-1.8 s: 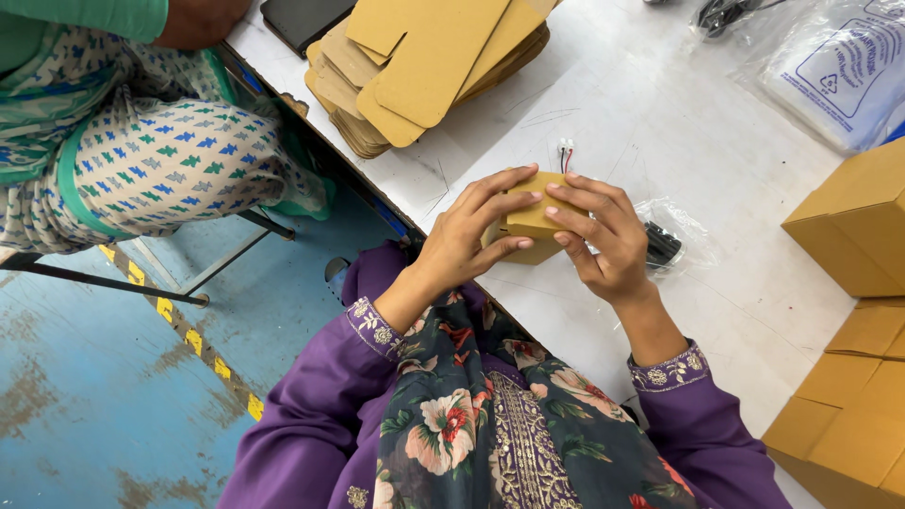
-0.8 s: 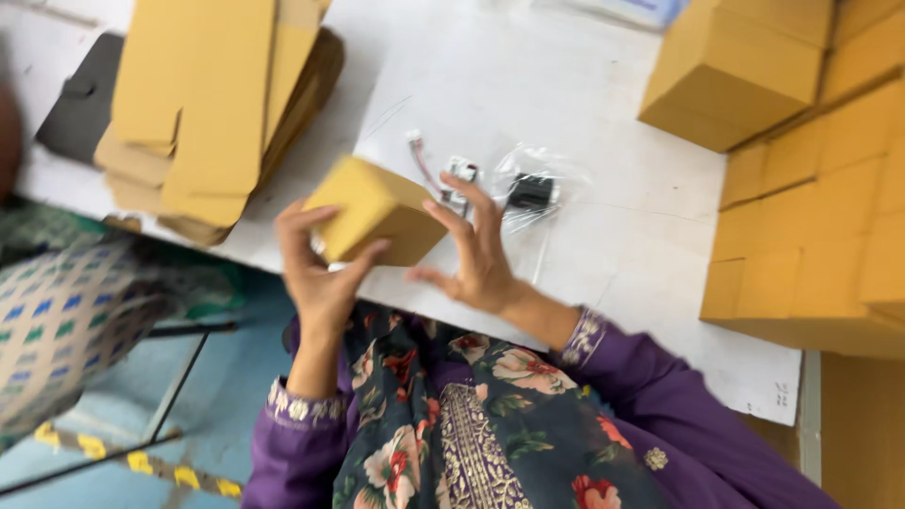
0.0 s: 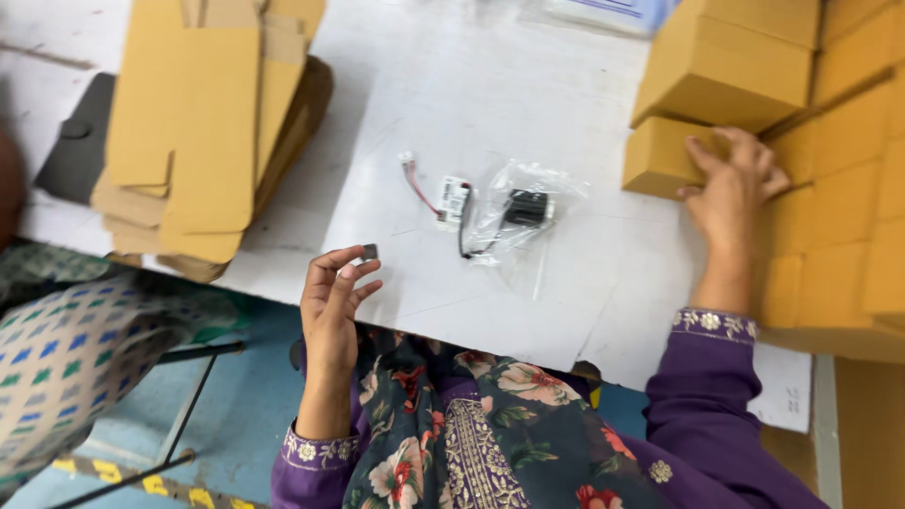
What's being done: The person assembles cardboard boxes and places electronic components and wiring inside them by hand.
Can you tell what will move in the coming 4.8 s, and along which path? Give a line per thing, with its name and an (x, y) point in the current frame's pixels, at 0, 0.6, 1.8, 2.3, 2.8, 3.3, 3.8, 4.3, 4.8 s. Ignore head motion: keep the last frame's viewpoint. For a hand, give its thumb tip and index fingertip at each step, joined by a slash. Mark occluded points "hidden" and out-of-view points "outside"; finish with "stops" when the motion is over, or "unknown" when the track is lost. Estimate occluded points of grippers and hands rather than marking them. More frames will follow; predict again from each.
small brown cardboard box: (676, 158) (632, 184) stops
small brown cardboard box: (198, 113) (160, 119) (436, 125) (380, 51) (436, 210) (452, 231) (459, 245) (461, 252) (447, 247)
bagged black component with wires: (523, 208) (504, 196) hidden (495, 148) stops
left hand: (351, 267)/(354, 252) (222, 220)/(159, 192) (321, 281)/(290, 268) (320, 303)/(297, 298) (346, 309)/(302, 276) (403, 304)/(354, 265) (396, 312)/(396, 283) (421, 316)/(410, 279) (420, 284)/(402, 260)
right hand: (674, 195)/(692, 151) (431, 255)/(417, 223) (459, 177)/(419, 173) (392, 141)/(349, 136) (431, 214)/(389, 208) (454, 242)/(415, 229) (447, 265)/(415, 234) (450, 289)/(414, 232) (458, 311)/(403, 237)

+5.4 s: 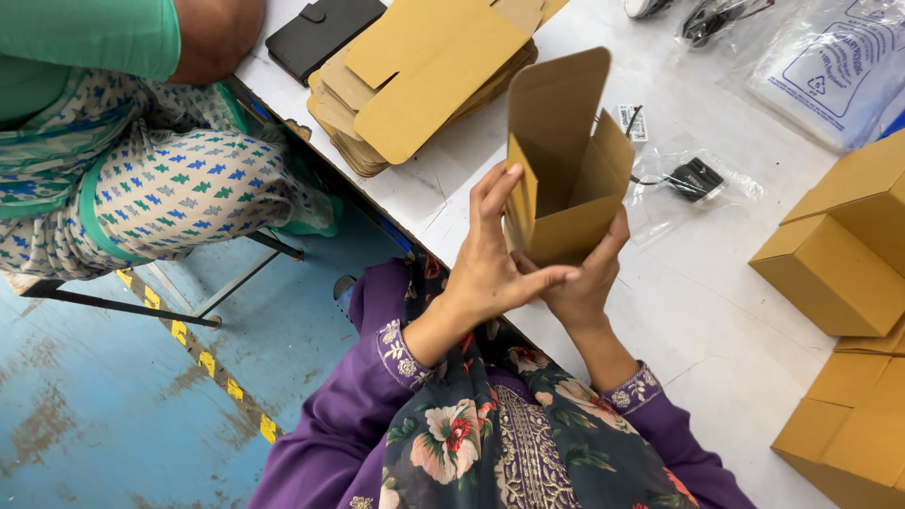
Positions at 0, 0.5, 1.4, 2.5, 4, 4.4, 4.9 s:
small brown cardboard box: (566, 191) (594, 223) (592, 269) (571, 301) (555, 319) stops
left hand: (570, 280)/(512, 173) (559, 278)/(546, 169) (560, 309)/(581, 236) (546, 334)/(554, 267) (534, 340)/(539, 246) (530, 333)/(531, 242) (526, 328)/(533, 255)
right hand: (518, 255)/(609, 199) (565, 277)/(650, 198) (668, 284)/(615, 243) (588, 257)/(627, 199) (585, 313)/(569, 289) (570, 342)/(554, 292) (559, 338)/(559, 285)

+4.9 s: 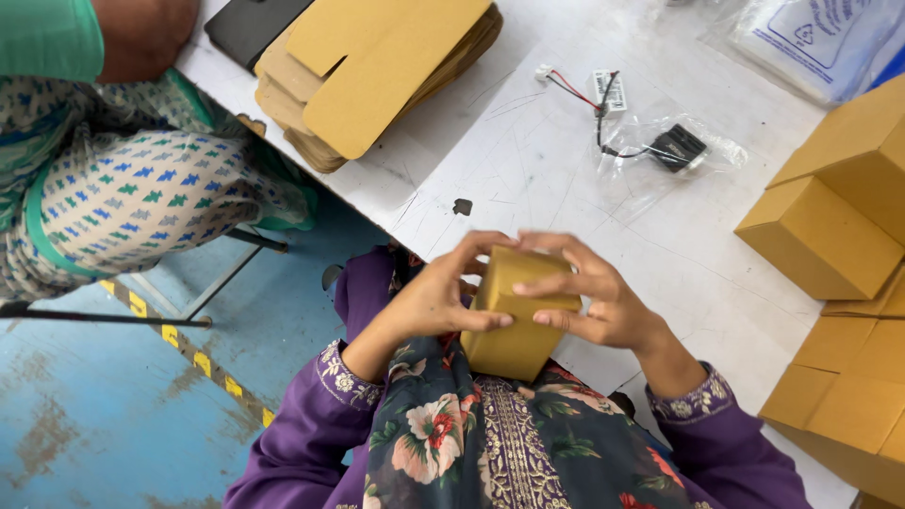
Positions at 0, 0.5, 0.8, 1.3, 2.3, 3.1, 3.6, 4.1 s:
small brown cardboard box: (520, 311) (562, 214) (550, 211) (512, 215) (505, 186) (509, 190) stops
bagged black component with wires: (673, 147) (673, 147) (673, 147) (663, 142) (556, 167) (522, 194) (530, 187) (522, 192)
left hand: (503, 318)/(505, 242) (470, 225)/(500, 224) (492, 219)/(481, 195) (517, 309)/(401, 212) (522, 230)/(456, 161) (522, 235)/(469, 163) stops
right hand: (536, 327)/(531, 273) (519, 296)/(596, 213) (520, 267)/(586, 204) (640, 200)/(627, 145) (658, 128)/(677, 104) (551, 244)/(553, 205) (541, 227)/(548, 196) (655, 180)/(679, 147)

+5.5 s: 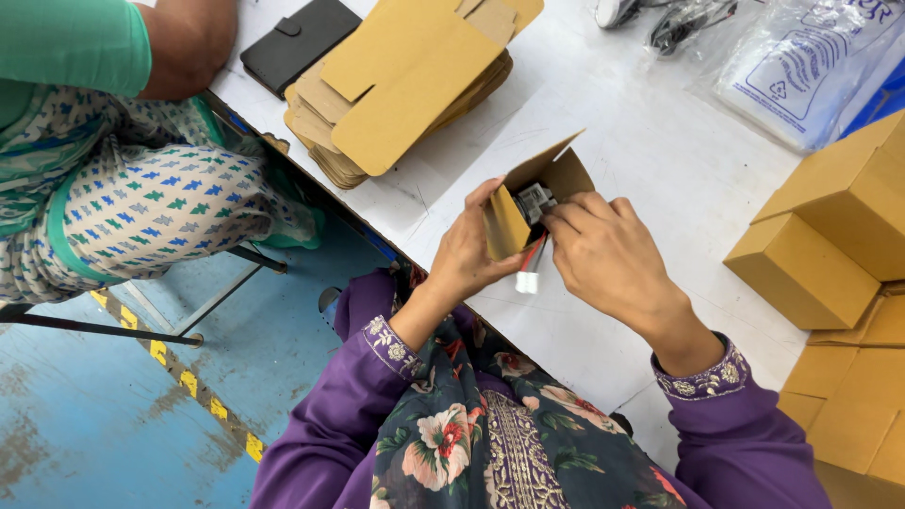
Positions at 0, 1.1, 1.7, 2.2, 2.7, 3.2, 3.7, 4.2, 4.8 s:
small brown cardboard box: (532, 206) (535, 213) (532, 211) (526, 215) (539, 212) (545, 217) (545, 223) (541, 235) (530, 239)
bagged black component with wires: (534, 206) (517, 223) (539, 208) (543, 212) (547, 217) (549, 225) (540, 222) hidden hidden
left hand: (527, 255)/(495, 178) (525, 263)/(500, 183) (522, 261)/(494, 179) (526, 264)/(519, 206) (516, 265)/(527, 216) (516, 234)/(512, 185) (519, 220)/(522, 178) (522, 270)/(520, 226) (530, 250)/(536, 217)
right hand: (559, 242)/(549, 219) (532, 211)/(532, 199) (566, 205)/(569, 205) (563, 229)/(561, 223) (624, 200)/(629, 184) (563, 222)/(575, 162) (627, 216)/(592, 176) (543, 285)/(540, 238) (541, 254)/(548, 236)

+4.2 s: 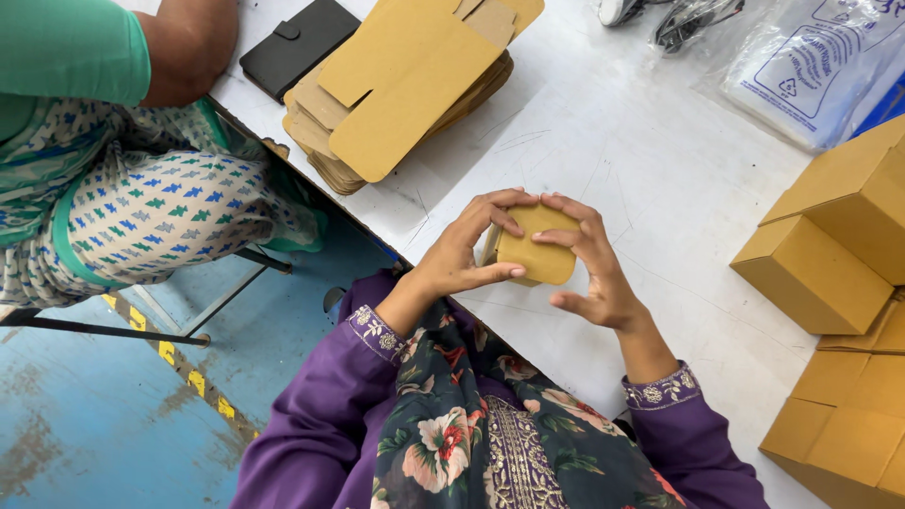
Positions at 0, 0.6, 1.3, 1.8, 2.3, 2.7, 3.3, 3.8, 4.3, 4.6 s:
small brown cardboard box: (534, 243) (522, 247) (531, 249) (588, 230) (803, 235) (876, 252) (823, 245) (823, 269) stops
small brown cardboard box: (413, 78) (413, 78) (413, 78) (413, 78) (413, 78) (413, 78) (413, 78) (405, 65) (591, 171) (651, 126)
left hand: (519, 274)/(516, 231) (526, 255)/(532, 221) (542, 287)/(531, 202) (543, 276)/(530, 206) (594, 283)/(576, 235) (536, 267)/(536, 243) (509, 249)/(509, 232) (404, 169)/(379, 112) (556, 296)/(553, 250) (501, 294)/(494, 261)
right hand: (541, 290)/(536, 242) (538, 259)/(545, 240) (523, 289)/(525, 256) (528, 287)/(563, 241) (724, 287)/(800, 222) (818, 279)/(863, 229) (796, 259)/(850, 241) (625, 253)/(649, 228) (588, 214)/(587, 193) (684, 206)/(681, 179)

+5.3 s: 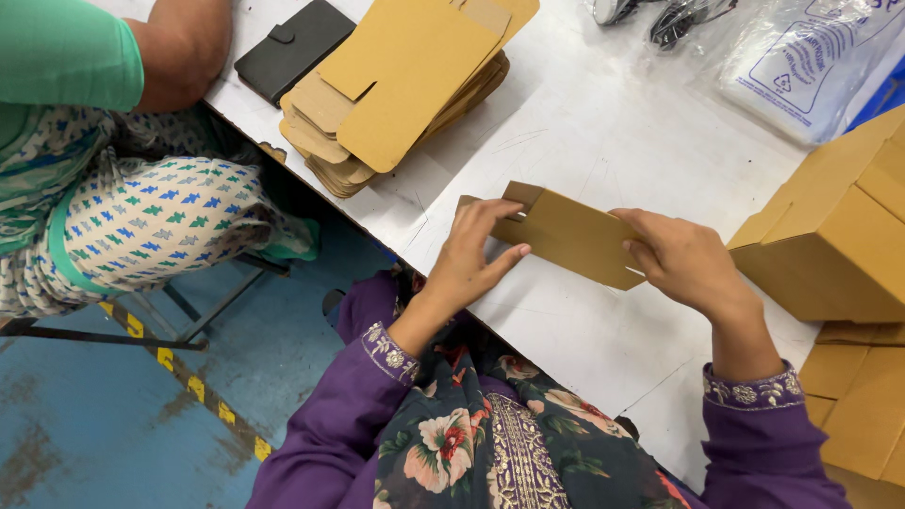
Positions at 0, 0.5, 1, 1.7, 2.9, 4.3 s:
small brown cardboard box: (573, 238) (578, 250) (550, 256) (587, 195) (561, 274) (533, 326)
left hand: (527, 249)/(517, 202) (542, 268)/(528, 233) (528, 269)/(515, 243) (532, 266)/(492, 164) (546, 313)/(550, 259) (527, 347)/(551, 290)
right hand: (631, 244)/(614, 211) (605, 276)/(602, 223) (564, 314)/(573, 229) (568, 251)/(647, 151) (568, 305)/(589, 242) (621, 235)/(559, 230)

